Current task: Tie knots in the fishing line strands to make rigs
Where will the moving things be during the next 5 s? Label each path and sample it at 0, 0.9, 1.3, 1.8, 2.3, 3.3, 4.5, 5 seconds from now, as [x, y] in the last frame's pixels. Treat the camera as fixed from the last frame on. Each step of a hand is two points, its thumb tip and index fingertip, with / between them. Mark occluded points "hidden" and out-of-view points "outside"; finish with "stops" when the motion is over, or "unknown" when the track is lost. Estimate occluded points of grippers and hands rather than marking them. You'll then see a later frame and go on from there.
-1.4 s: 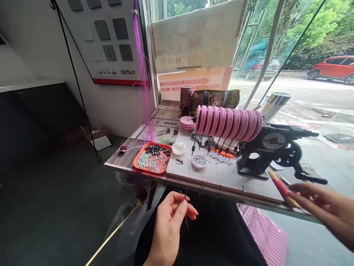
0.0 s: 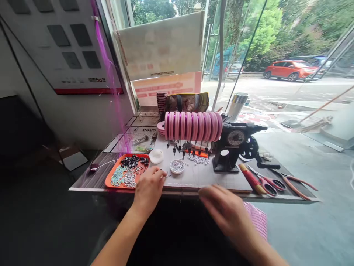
thin fishing line strand: hidden [213, 163] [205, 199] [209, 177] [196, 190] [169, 217] [175, 237] [176, 236]
left hand: [163, 176]/[167, 176] [214, 158]/[214, 154] [206, 197]/[208, 209] [209, 153]/[211, 157] [188, 251]/[180, 254] [164, 207]/[163, 197] [174, 237]/[174, 238] [175, 237]/[175, 238]
right hand: [204, 196]/[201, 198] [217, 164]/[210, 161] [218, 193]/[204, 187] [222, 205]/[209, 201] [172, 240]/[177, 244] [175, 220]/[179, 231] [173, 238]/[175, 251] [179, 233]/[178, 243]

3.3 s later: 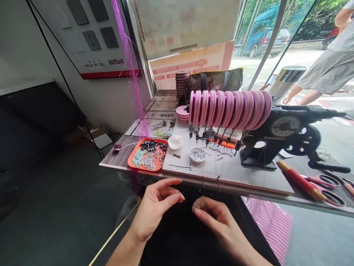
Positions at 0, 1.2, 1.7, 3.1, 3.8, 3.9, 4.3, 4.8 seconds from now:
thin fishing line strand: [189, 203] [193, 221] [194, 221] [191, 221] [191, 221] [190, 221] [194, 220] [193, 214]
left hand: [183, 193]/[181, 183] [192, 221]/[192, 223] [193, 221]/[193, 223] [185, 219]/[191, 227] [186, 221]/[192, 228] [185, 220]/[191, 228] [188, 217]/[191, 225] [192, 222]/[193, 214]
right hand: [195, 207]/[198, 217] [192, 223]/[193, 234] [199, 220]/[197, 229] [195, 218]/[194, 229] [196, 219]/[194, 229] [195, 219]/[193, 229] [200, 220]/[195, 221] [200, 216]/[193, 224]

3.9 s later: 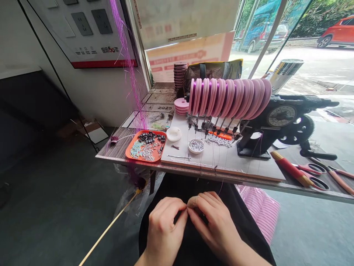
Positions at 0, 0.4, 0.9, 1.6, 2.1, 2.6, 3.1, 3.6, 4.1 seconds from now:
left hand: [183, 207]/[189, 214] [185, 204]/[189, 211] [189, 208]/[190, 201] [188, 211]/[187, 216] [189, 211]/[190, 206] [186, 203]/[189, 211] [189, 204]/[188, 213] [188, 204]/[190, 208] [188, 203]/[189, 213]
right hand: [192, 205]/[190, 214] [198, 205]/[192, 206] [197, 202]/[191, 210] [195, 204]/[195, 218] [198, 199]/[202, 212] [195, 203]/[194, 212] [196, 203]/[191, 206] [197, 203]/[197, 212] [196, 204]/[192, 210]

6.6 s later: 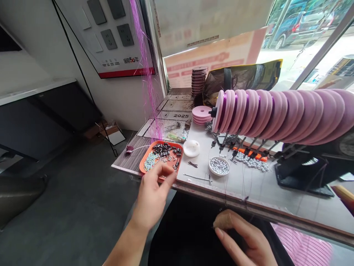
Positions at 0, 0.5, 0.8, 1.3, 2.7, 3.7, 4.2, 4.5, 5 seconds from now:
thin fishing line strand: [213, 228] [213, 227] [211, 226] [212, 227] [196, 189] [195, 181] [207, 185] [212, 184] [216, 183]
small metal swivel: [175, 172] [203, 222] [206, 224] [206, 225] hidden hidden hidden hidden hidden
left hand: [177, 173]/[176, 178] [204, 221]/[185, 220] [206, 223]/[186, 222] [206, 223]/[188, 224] [191, 197]/[193, 193] [186, 201]/[190, 182] [184, 202]/[191, 181] [186, 198]/[192, 177] [188, 195]/[195, 176]
right hand: [219, 229]/[220, 239] [221, 229]/[216, 235] [219, 228]/[214, 233] [221, 229]/[216, 237] [203, 185]/[202, 193] [198, 178]/[201, 191] [222, 184]/[224, 196] [240, 186]/[244, 198] [252, 188]/[255, 199]

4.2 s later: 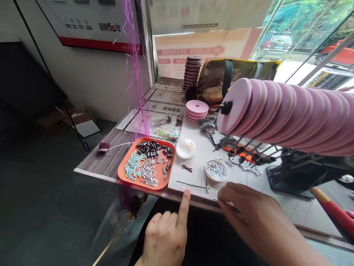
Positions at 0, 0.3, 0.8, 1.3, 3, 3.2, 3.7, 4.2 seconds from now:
thin fishing line strand: [205, 196] [211, 195] [216, 194] [218, 193] [273, 219] [260, 224] [264, 227] [273, 235]
left hand: [175, 217]/[185, 191] [179, 212]/[189, 189] [181, 208]/[193, 188] [182, 206]/[194, 187] unknown
right hand: [224, 197]/[226, 211] [243, 197]/[247, 211] [254, 198]/[258, 211] [261, 199]/[264, 211] [276, 211]/[289, 230] [276, 227]/[291, 252] [271, 226]/[280, 242] [285, 244]/outside

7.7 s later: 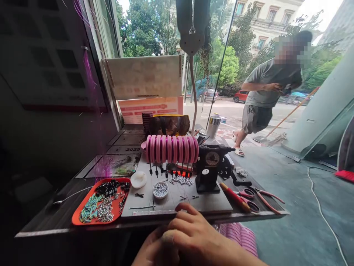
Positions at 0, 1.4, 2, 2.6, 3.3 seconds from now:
thin fishing line strand: hidden [167, 239] [170, 238] [170, 239] [172, 251]
left hand: [176, 222]/[178, 224] [167, 231]/[165, 233] [170, 235]/[168, 236] [170, 241]/[166, 237] [178, 254]/[161, 211]
right hand: [168, 241]/[165, 243] [169, 240]/[178, 221] [173, 238]/[179, 221] [168, 241]/[171, 251] [173, 251]/[169, 250]

